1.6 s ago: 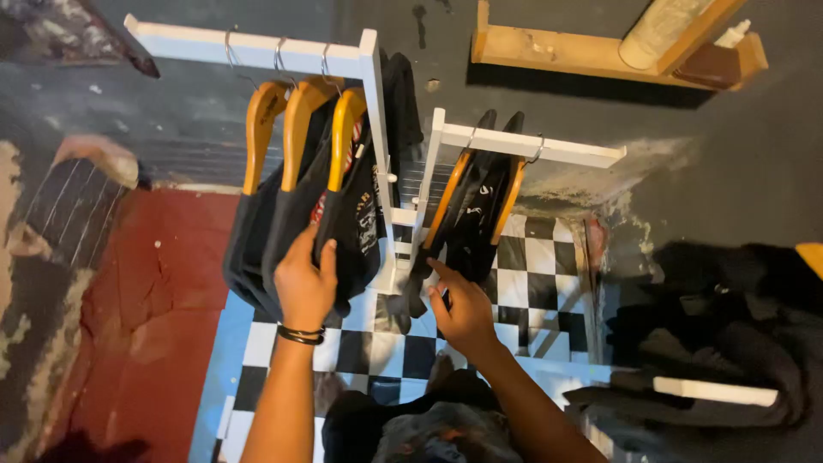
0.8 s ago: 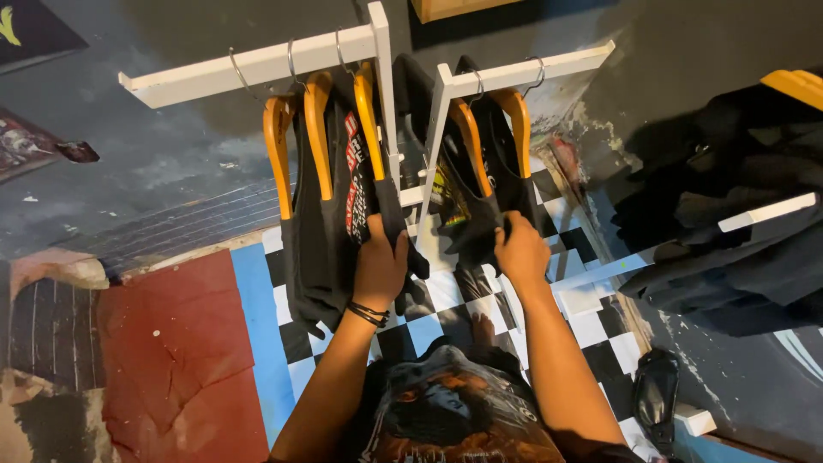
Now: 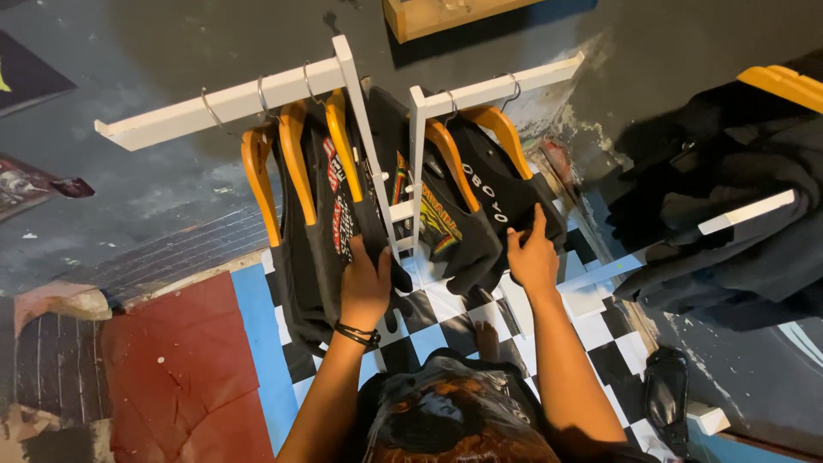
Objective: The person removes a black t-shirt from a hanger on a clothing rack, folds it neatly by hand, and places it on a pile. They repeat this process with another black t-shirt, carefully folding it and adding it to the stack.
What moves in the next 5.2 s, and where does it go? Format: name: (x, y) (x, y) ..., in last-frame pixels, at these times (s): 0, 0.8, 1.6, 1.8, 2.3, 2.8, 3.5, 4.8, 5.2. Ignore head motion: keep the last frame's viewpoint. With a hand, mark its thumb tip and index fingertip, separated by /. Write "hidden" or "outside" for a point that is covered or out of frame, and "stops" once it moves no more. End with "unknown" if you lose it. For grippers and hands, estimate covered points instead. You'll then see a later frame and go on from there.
black t-shirt with small white chest logo: (373, 238) (391, 254) (407, 222) (403, 230) (423, 212) (411, 217) (376, 248) (384, 279) (431, 352)
yellow wooden hanger: (338, 129) (343, 128) (345, 123) (341, 130) (359, 117) (349, 122) (347, 119) (388, 165) (396, 231)
black t-shirt with red and white print on hanger: (324, 219) (324, 219) (324, 219) (324, 219) (365, 223) (359, 226) (315, 228) (322, 224) (321, 215)
black graphic t-shirt on hanger: (285, 251) (285, 251) (280, 231) (292, 243) (297, 242) (292, 240) (278, 230) (272, 229) (269, 262)
black t-shirt with white letters on hanger: (508, 193) (509, 211) stops
left hand: (384, 249)/(369, 243) (380, 279)/(386, 249) (315, 281)/(302, 240) (331, 286)/(294, 253) (370, 303)/(318, 256) (363, 302)/(354, 275) (308, 259)/(289, 237) (304, 265)/(278, 233) (385, 252)/(368, 200)
right hand: (512, 232)/(539, 207) (390, 254)/(395, 237) (444, 225)/(439, 199) (410, 249)/(411, 236) (423, 226)/(429, 217) (412, 247)/(411, 219) (444, 241)/(422, 228) (432, 290)/(433, 298) (475, 337)/(478, 342)

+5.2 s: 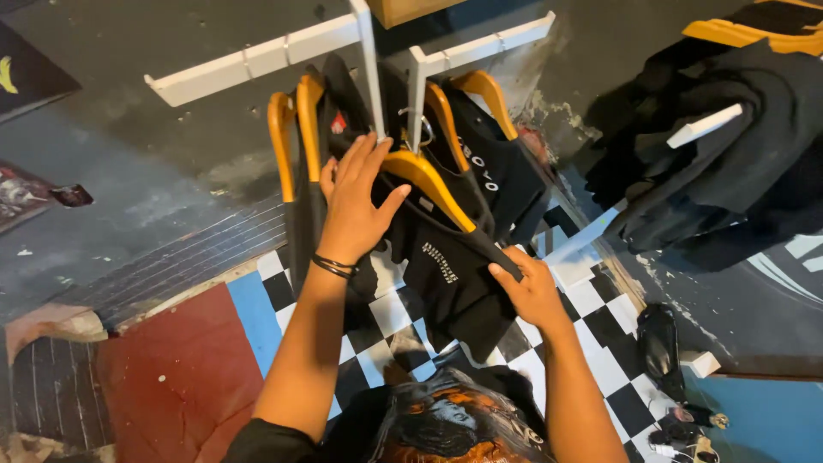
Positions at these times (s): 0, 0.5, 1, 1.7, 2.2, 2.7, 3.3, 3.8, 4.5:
black t-shirt with small white chest logo: (457, 277) (555, 288) (632, 298) (616, 284) (618, 259) (654, 248) (647, 251) (645, 278) (616, 280)
yellow wooden hanger: (414, 171) (544, 217) (609, 264) (578, 217) (539, 219) (576, 221) (579, 228) (636, 233) (630, 221)
left hand: (408, 186)/(390, 140) (538, 228)/(532, 208) (613, 274)/(603, 266) (576, 228)/(570, 213) (520, 233)/(512, 222) (568, 217)/(564, 211) (580, 225)/(568, 221) (647, 233)/(627, 226) (590, 249)/(580, 235)
right hand: (492, 265)/(495, 270) (645, 246)/(644, 249) (708, 235)/(702, 239) (668, 257)/(663, 245) (764, 186)/(749, 199) (766, 155)/(755, 166) (705, 224)/(704, 206) (665, 237)/(658, 204) (658, 227)/(661, 217)

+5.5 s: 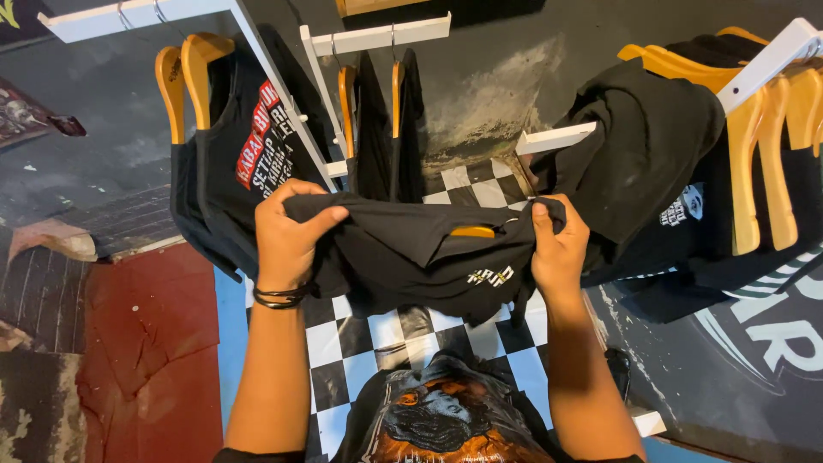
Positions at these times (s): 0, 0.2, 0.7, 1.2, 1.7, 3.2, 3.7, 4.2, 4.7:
black t-shirt with small white chest logo: (418, 257) (411, 257) (405, 243) (408, 247) (423, 255) (425, 257) (419, 235) (408, 234) (412, 237)
yellow wooden hanger: (471, 231) (458, 233) (436, 219) hidden hidden hidden hidden (442, 239) (441, 240)
left hand: (350, 210)/(327, 196) (314, 180)/(324, 181) (256, 163)/(276, 165) (248, 172)/(267, 174) (354, 187)/(353, 188) (399, 161)/(404, 157) (370, 142)/(377, 145) (355, 144)/(364, 151) (344, 148)/(356, 148)
right hand: (541, 200)/(531, 213) (530, 208)/(521, 221) (535, 209)/(537, 216) (556, 210)/(558, 219) (534, 203)/(527, 207) (481, 238)/(477, 231) (493, 240)/(497, 222) (487, 242)/(477, 242) (494, 239)/(487, 235)

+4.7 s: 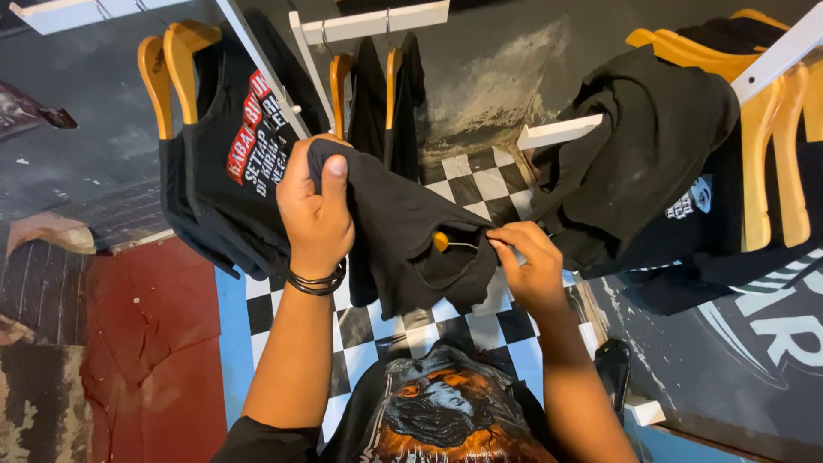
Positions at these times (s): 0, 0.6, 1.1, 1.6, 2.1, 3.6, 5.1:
black t-shirt with small white chest logo: (409, 238) (435, 245) (427, 256) (426, 260) (427, 261) (443, 241) (446, 277)
yellow wooden hanger: (440, 240) hidden hidden hidden (467, 302) hidden hidden
left hand: (335, 147)/(347, 147) (388, 172)/(389, 166) (440, 184)/(443, 178) (435, 171)/(450, 166) (477, 167)/(468, 159) (374, 214)/(373, 202) (436, 272)/(430, 269)
right hand: (495, 236)/(488, 233) (547, 213)/(532, 222) (437, 251)/(452, 229) (439, 249)/(445, 245) (448, 242)/(462, 252) (534, 248)/(613, 257) (489, 215)/(489, 207)

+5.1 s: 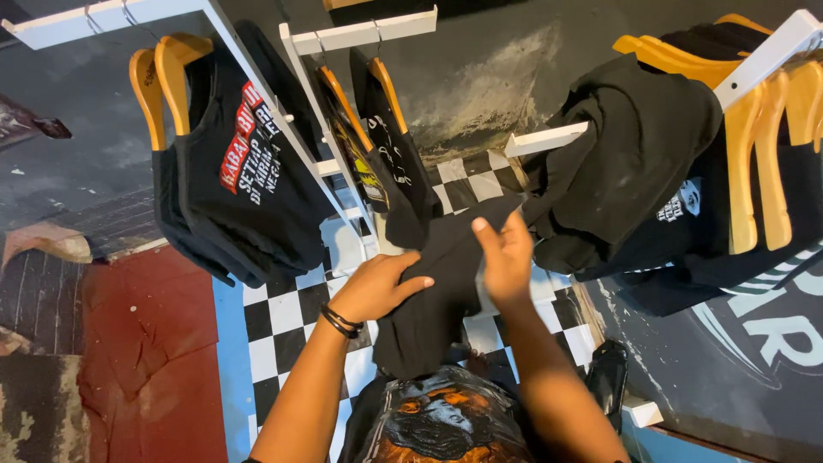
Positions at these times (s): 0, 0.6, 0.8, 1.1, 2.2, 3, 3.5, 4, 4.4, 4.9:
black t-shirt with small white chest logo: (437, 283) (422, 253) (428, 254) (422, 281) (422, 260) (427, 285) (529, 329) (554, 367) (559, 340) (494, 320)
yellow wooden hanger: hidden hidden (500, 179) (458, 195) (511, 250) (505, 307) (633, 344) (652, 404) (643, 402) (599, 372)
left hand: (426, 279)/(421, 275) (400, 268)/(396, 242) (411, 272)/(404, 241) (407, 269)/(412, 238) (398, 266)/(355, 227) (388, 275)/(396, 260) (503, 310)/(496, 285) (534, 306)/(533, 313) (554, 292)/(533, 276) (468, 241)/(471, 226)
right hand: (478, 221)/(479, 212) (449, 233)/(463, 220) (457, 229)/(462, 245) (457, 240)/(452, 246) (524, 245)/(515, 240) (506, 304)/(509, 298) (645, 338)/(641, 336) (624, 381)/(618, 384) (607, 369)/(601, 372) (586, 356)/(581, 365)

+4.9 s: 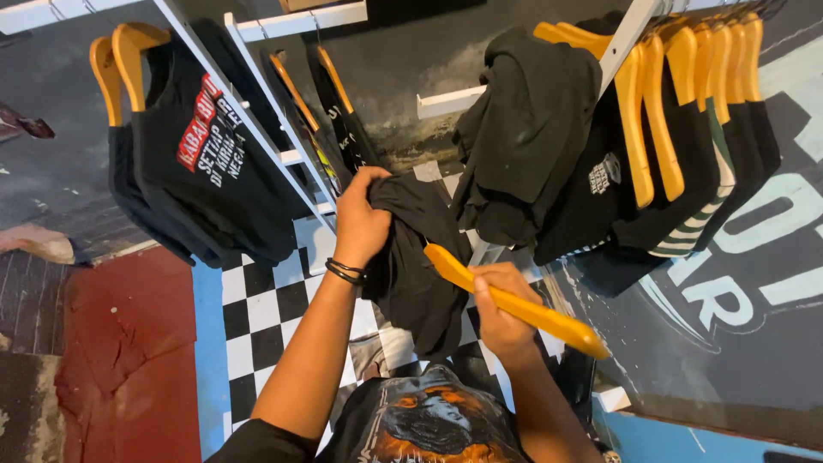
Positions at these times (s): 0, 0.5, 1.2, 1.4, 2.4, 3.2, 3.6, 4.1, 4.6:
black t-shirt with small white chest logo: (414, 264) (420, 266) (432, 281) (420, 268) (433, 277) (451, 289) (476, 249) (488, 248) (549, 220)
yellow wooden hanger: (489, 291) (511, 249) (505, 266) (497, 277) (524, 282) (680, 260) (711, 251) (716, 194) (668, 125)
left hand: (388, 191)/(389, 176) (415, 207)/(412, 201) (419, 205)/(415, 202) (401, 207)/(399, 191) (415, 213)/(412, 233) (420, 226)/(418, 238) (475, 206)/(467, 216) (489, 200)/(482, 208) (541, 181)/(534, 193)
right hand: (477, 276)/(475, 286) (521, 242)/(545, 227) (457, 266)/(478, 256) (463, 271)/(482, 270) (512, 284)/(530, 279) (685, 282)/(696, 265) (716, 276)/(725, 259) (725, 210)/(733, 196) (678, 151)/(692, 140)

